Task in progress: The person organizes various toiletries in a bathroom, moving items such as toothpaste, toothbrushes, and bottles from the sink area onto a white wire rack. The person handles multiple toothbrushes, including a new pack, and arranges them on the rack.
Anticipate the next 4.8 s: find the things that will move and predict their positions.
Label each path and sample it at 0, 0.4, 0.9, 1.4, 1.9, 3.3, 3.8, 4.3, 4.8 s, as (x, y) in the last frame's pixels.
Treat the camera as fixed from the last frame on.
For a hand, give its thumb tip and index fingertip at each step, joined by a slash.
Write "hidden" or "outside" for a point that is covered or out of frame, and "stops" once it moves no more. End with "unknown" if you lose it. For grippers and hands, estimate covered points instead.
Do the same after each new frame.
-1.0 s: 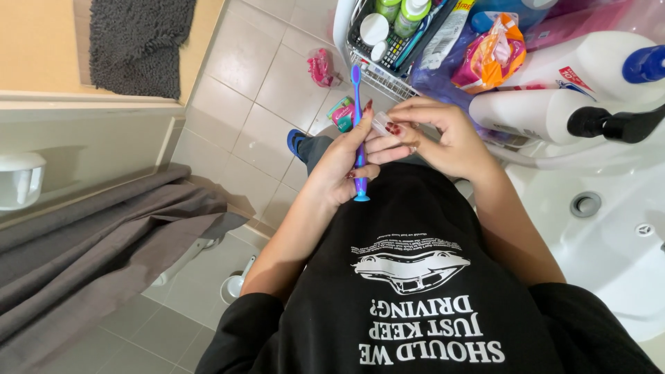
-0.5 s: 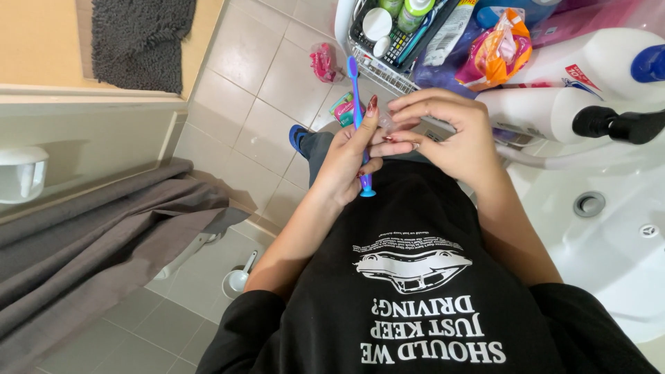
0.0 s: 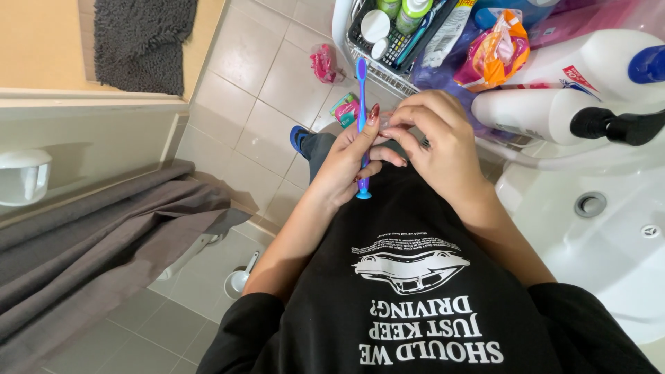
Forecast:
blue and purple toothbrush: (362, 127) (362, 126) (359, 118) (362, 114) (362, 119) (338, 109) (338, 123) (342, 128) (349, 127)
clear plastic toothbrush cap: (386, 122) (386, 122) (387, 119) (386, 111) hidden (352, 128) (357, 138) hidden hidden
left hand: (369, 116)/(395, 121) (371, 120)/(395, 120) (371, 111)/(397, 114) (372, 109)/(386, 123) (373, 108)/(386, 108) (339, 111)/(360, 135) (353, 120)/(358, 138) (360, 124)/(363, 130) (366, 127)/(365, 132)
right hand: (387, 130)/(398, 122) (391, 131)/(395, 122) (391, 132)/(405, 119) (386, 126)/(382, 102) (385, 118)/(380, 103) (369, 143)/(352, 108) (368, 146)/(353, 107) (365, 145)/(353, 112) (369, 152)/(357, 109)

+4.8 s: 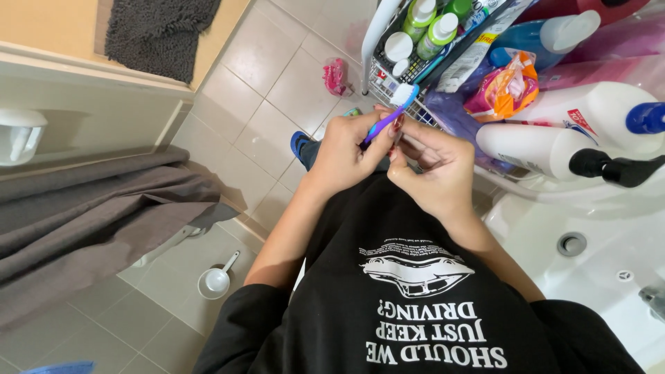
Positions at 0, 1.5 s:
blue and purple toothbrush: (378, 127) (421, 110)
left hand: (395, 129)/(392, 134) (421, 131)/(398, 132)
right hand: (393, 154)/(389, 111) (457, 85)/(444, 89)

